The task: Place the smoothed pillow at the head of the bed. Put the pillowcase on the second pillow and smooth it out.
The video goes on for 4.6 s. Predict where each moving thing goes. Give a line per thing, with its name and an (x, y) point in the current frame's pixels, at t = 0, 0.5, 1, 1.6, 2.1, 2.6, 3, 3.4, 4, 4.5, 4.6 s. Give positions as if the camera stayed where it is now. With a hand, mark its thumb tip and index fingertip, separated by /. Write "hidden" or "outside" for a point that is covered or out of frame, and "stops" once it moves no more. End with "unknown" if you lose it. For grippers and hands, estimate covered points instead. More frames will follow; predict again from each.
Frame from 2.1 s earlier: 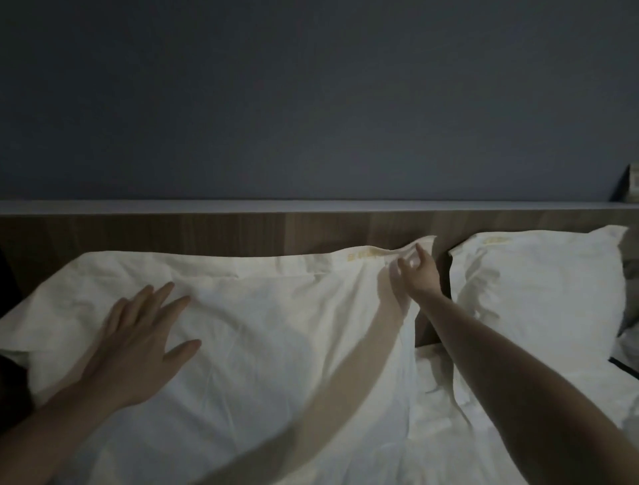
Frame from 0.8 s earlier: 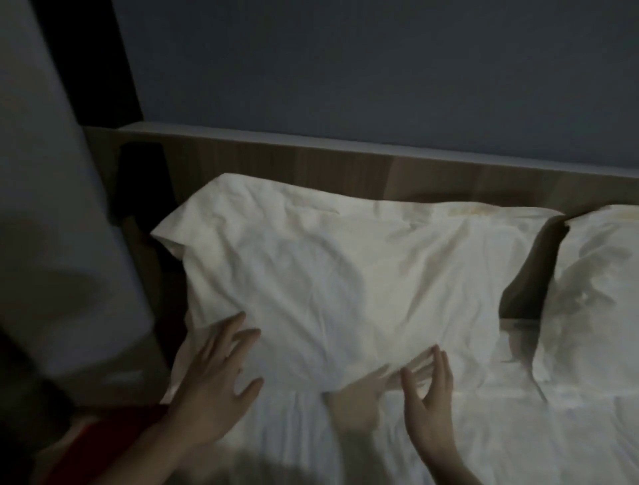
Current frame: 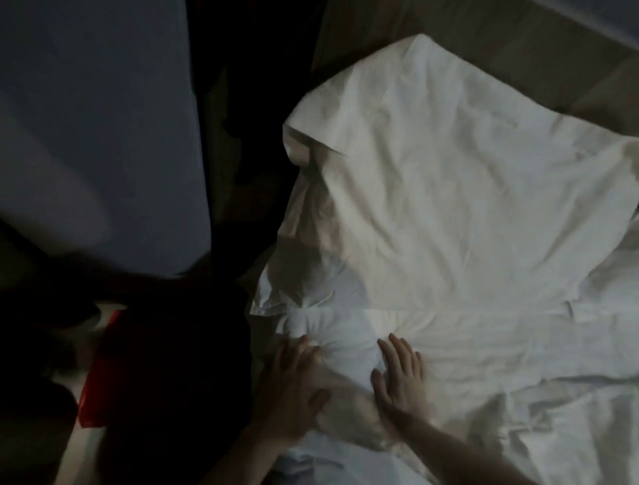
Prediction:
left hand: (328, 394)/(318, 359) (227, 457)/(242, 436) unknown
right hand: (376, 371)/(380, 344) (372, 401)/(362, 377) unknown

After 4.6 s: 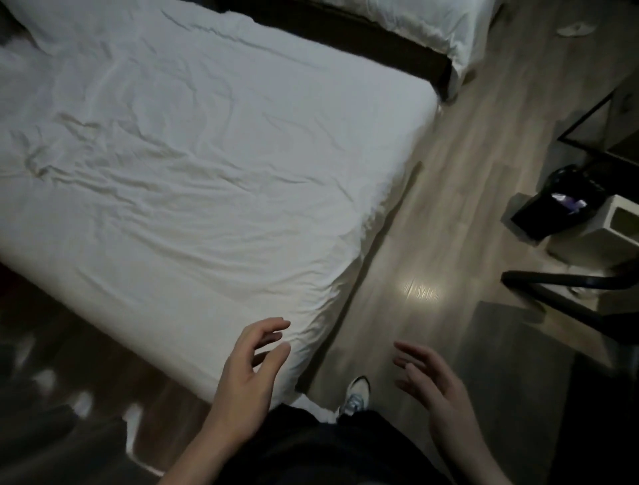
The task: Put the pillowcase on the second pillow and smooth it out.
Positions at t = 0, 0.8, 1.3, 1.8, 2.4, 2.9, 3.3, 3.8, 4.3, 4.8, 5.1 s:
left hand: (285, 346)/(292, 324) (366, 124)/(368, 115) (446, 61)/(450, 50) outside outside outside outside outside outside outside outside
right hand: (404, 369)/(393, 348) (490, 141)/(471, 153) (535, 70)/(530, 54) outside outside outside outside outside outside outside outside

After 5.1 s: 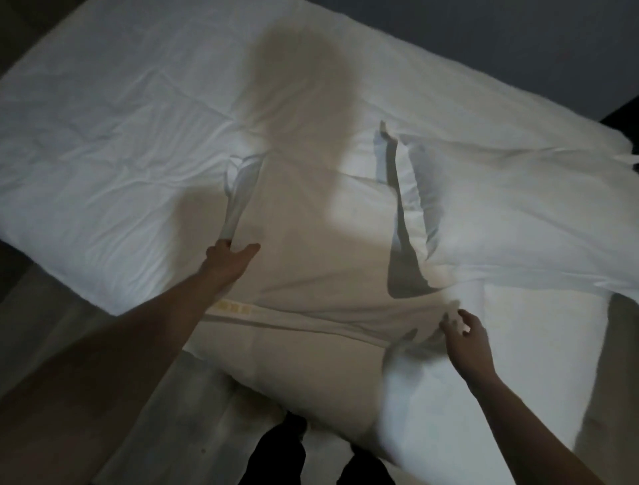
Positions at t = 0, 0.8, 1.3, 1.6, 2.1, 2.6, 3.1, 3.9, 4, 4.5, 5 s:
white pillow with yellow lettering: (324, 255) (341, 312) (211, 420) (221, 473) outside outside outside outside outside outside outside
left hand: (260, 245)/(232, 247) (231, 265)/(202, 270) outside outside outside outside unknown
right hand: (440, 320)/(458, 312) (489, 343)/(499, 363) (278, 436)/(256, 311) outside outside unknown

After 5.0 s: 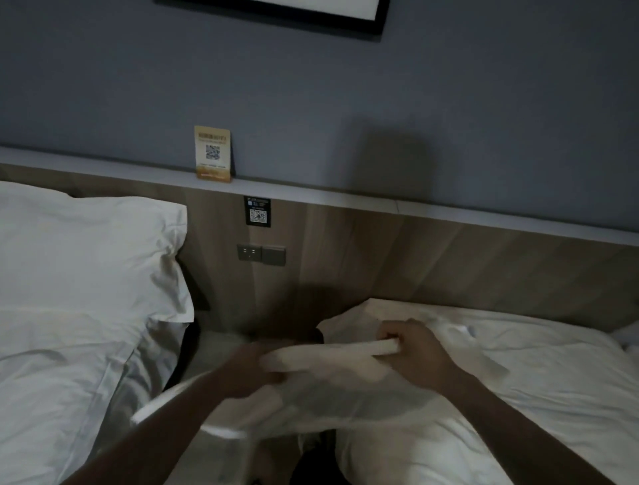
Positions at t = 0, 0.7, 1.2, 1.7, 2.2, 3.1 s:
white pillow with yellow lettering: (329, 385) (372, 321) (372, 335) (394, 348) (409, 323) (436, 289)
left hand: (290, 376)/(298, 359) (335, 287)/(329, 300) (332, 292)/(323, 304) (362, 315)/(341, 317) (383, 272)/(367, 277) (421, 234)/(410, 235)
right hand: (375, 355)/(381, 354) (416, 306)/(428, 305) (411, 297)/(419, 298) (428, 299)/(438, 296) (469, 284)/(485, 283) (514, 249)/(534, 255)

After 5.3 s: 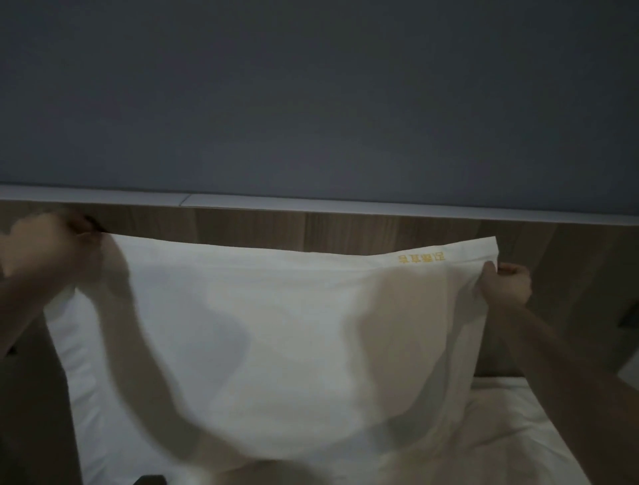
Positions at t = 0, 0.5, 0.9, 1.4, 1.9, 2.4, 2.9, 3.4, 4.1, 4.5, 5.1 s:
white pillow with yellow lettering: (275, 355) (284, 356) (292, 357) (284, 357) (276, 352) (271, 345) (281, 355) (291, 353) (285, 352) (293, 349) (287, 354)
right hand: (492, 265)/(501, 267) (415, 253)/(413, 241) (405, 267)/(409, 261) (425, 277)/(427, 268) (422, 283)/(418, 280) (420, 259)/(430, 244) (449, 297)/(471, 288) (439, 275)/(464, 263) (443, 333)/(429, 358) (461, 338)/(450, 364) (456, 339)/(445, 349)

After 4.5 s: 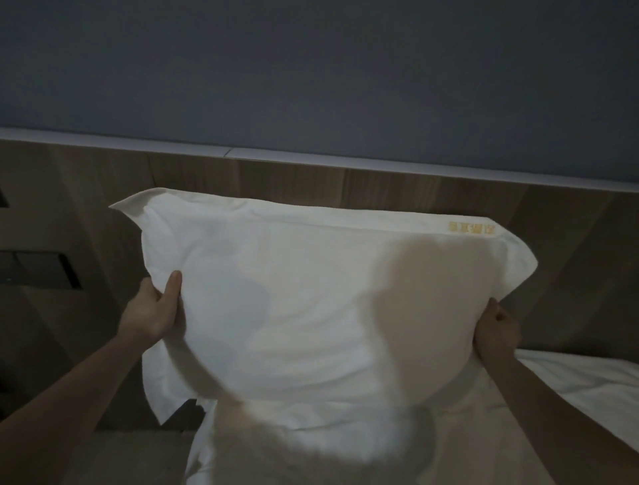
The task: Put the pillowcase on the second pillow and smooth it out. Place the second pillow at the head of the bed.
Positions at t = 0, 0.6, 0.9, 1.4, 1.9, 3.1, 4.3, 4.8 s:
white pillow with yellow lettering: (321, 305) (316, 309) (318, 311) (320, 316) (332, 318) stops
left hand: (176, 272)/(160, 287) (179, 266)/(162, 282) (187, 254)/(148, 244) (220, 285)/(205, 248) (209, 478)/(216, 426) outside unknown
right hand: (493, 304)/(478, 328) (487, 305)/(474, 315) (487, 281)/(505, 275) (418, 296)/(435, 270) (293, 471)/(287, 445) outside unknown

